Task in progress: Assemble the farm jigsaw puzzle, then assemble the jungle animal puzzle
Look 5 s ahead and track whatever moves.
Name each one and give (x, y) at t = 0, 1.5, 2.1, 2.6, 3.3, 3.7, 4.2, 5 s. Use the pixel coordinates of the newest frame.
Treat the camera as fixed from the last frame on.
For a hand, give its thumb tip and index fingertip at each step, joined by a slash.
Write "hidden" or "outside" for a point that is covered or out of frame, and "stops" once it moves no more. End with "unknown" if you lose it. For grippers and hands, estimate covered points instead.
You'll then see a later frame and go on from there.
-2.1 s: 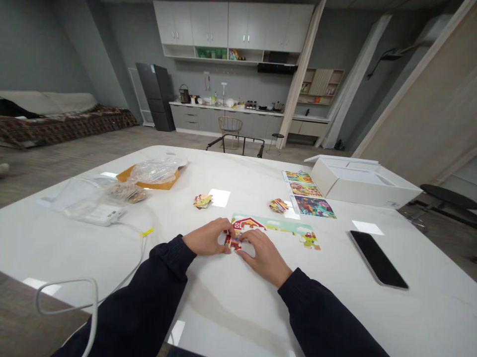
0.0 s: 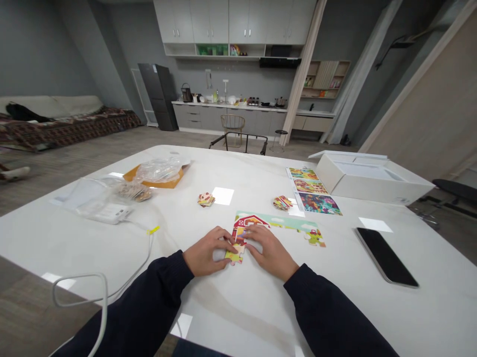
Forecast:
cow head puzzle piece: hidden (206, 199) (268, 221) (277, 232) (317, 256) (320, 252) stops
left hand: (231, 262)/(239, 255) (208, 201)/(202, 196) (273, 227)/(272, 213) (277, 238)/(283, 231) (323, 265)/(326, 257) (325, 261)/(329, 260) (323, 261)/(329, 262) (203, 204)/(199, 196)
right hand: (247, 246)/(241, 237) (251, 237)/(246, 225) (272, 216)/(272, 218) (279, 231)/(279, 216) (320, 237)/(321, 231) (320, 240)/(322, 232) (320, 240)/(322, 232) (325, 226)/(328, 222)

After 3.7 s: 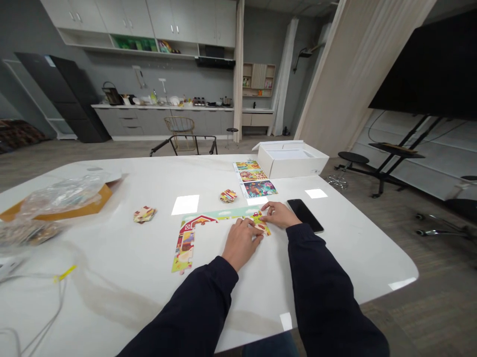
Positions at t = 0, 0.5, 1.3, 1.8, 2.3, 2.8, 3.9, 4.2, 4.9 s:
cow body puzzle piece: hidden hidden (143, 213) (140, 215) (137, 213) (269, 252) (263, 259) (264, 244) (267, 242)
left hand: (262, 236)/(265, 234) (260, 236)/(265, 236) (138, 221)/(131, 213) (141, 220)/(133, 213) (149, 215)/(140, 205) (265, 260)/(269, 250) (260, 264)/(265, 254) (264, 250)/(267, 246) (266, 252)/(272, 250)
right hand: (261, 220)/(262, 212) (261, 220)/(263, 212) (262, 206)/(265, 202) (260, 207)/(263, 203) (259, 207)/(261, 203) (257, 212)/(266, 219) (255, 224)/(266, 221) stops

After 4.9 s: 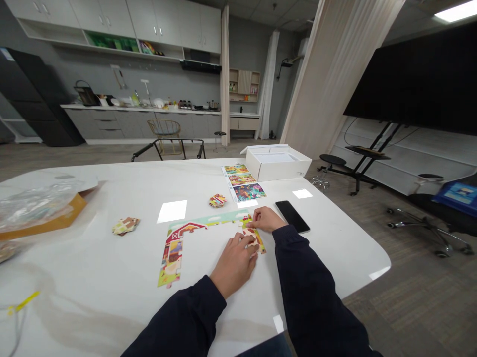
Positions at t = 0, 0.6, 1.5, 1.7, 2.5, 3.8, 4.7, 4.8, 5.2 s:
fence corner puzzle piece: (126, 225) (126, 225) (118, 226) (118, 226) (223, 256) (260, 268) (265, 263) (264, 262) (260, 265)
left hand: (256, 255)/(262, 253) (248, 249)/(254, 240) (127, 228)/(116, 218) (127, 227)/(114, 219) (230, 267)/(224, 249) (261, 279)/(264, 274) (264, 272)/(268, 266) (263, 273)/(266, 267) (269, 278)/(264, 266)
right hand: (245, 228)/(255, 224) (246, 224)/(256, 224) (243, 219)/(258, 223) (243, 219)/(258, 223) (244, 217)/(257, 222) (245, 219)/(256, 224) (246, 225)/(255, 225) stops

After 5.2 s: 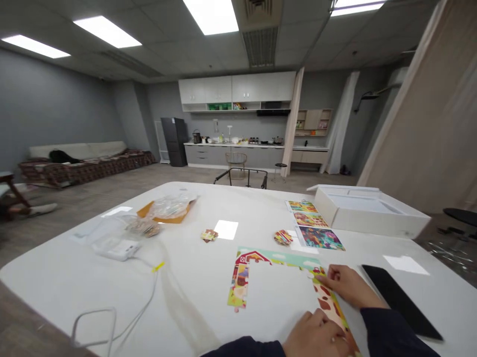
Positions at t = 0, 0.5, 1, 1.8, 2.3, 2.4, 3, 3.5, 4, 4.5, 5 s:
white fence puzzle piece: (209, 235) (210, 237) (208, 235) (306, 310) (327, 342) (328, 342) (322, 342) stops
fence and grass puzzle piece: hidden hidden hidden (210, 236) (210, 236) (210, 236) (210, 236) (208, 235) (307, 337) (298, 332) (295, 336)
left hand: outside/(349, 356) (215, 242)/(215, 230) (209, 242)/(208, 231) (304, 325)/(306, 314) outside/(332, 349) outside/(332, 349) (231, 249)/(233, 241) (206, 240)/(207, 235) outside/(322, 345) (295, 347)/(311, 339) (287, 329)/(299, 310)
right hand: (318, 277)/(332, 286) (318, 274)/(335, 287) (317, 273)/(334, 287) (335, 286)/(334, 285) (337, 323)/(332, 307) (337, 325)/(331, 310) (340, 312)/(336, 301) (345, 309)/(343, 298) (325, 322)/(326, 298) (319, 333)/(321, 299) (323, 326)/(325, 293)

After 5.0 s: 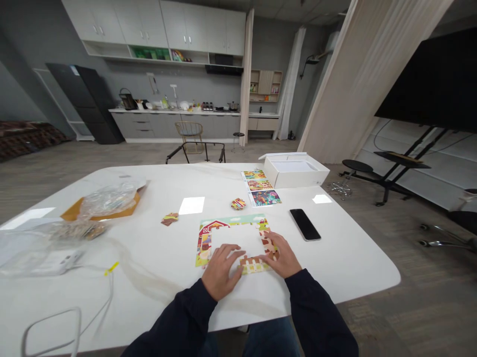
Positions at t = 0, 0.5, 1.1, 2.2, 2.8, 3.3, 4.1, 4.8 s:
brown and green puzzle piece: (170, 218) (167, 217) (168, 218) (218, 246) (223, 238) (223, 245) (235, 266) (239, 266)
left hand: (238, 265)/(246, 252) (169, 223)/(164, 213) (169, 223)/(166, 215) (216, 249)/(220, 234) (224, 252)/(220, 238) (225, 259)/(227, 242) (235, 282)/(235, 267) (232, 275)/(237, 268)
right hand: (262, 254)/(264, 235) (272, 242)/(273, 232) (273, 241)/(273, 232) (224, 240)/(225, 242) (225, 242)/(233, 241) (228, 242)/(225, 231) (247, 258)/(245, 252) (246, 259)/(243, 253)

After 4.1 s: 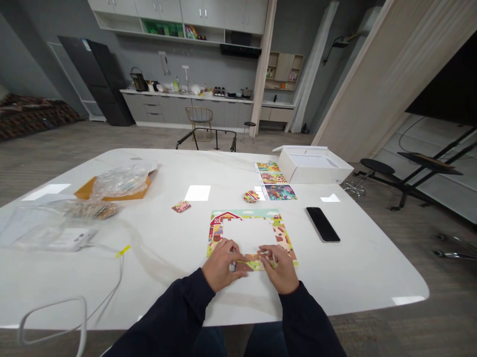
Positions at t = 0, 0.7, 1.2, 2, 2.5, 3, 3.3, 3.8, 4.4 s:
pink pig puzzle piece: (181, 206) (181, 206) (180, 207) (227, 269) (230, 263) stops
pink and brown corner puzzle piece: hidden hidden hidden (180, 207) (180, 207) (180, 207) (180, 207) (180, 207) (211, 267)
left hand: (248, 277)/(249, 262) (245, 270)/(251, 264) (185, 211)/(178, 201) (224, 274)/(230, 271) (226, 271)/(232, 270) (225, 270)/(228, 251) (225, 272)/(229, 254) (185, 215)/(178, 206) (208, 275)/(215, 264)
right hand: (262, 255)/(260, 248) (261, 255)/(258, 249) (265, 252)/(262, 246) (260, 254)/(257, 248) (242, 263)/(238, 258) (238, 268)/(235, 256) (237, 272)/(234, 259) (237, 269)/(235, 262) (238, 268)/(234, 257)

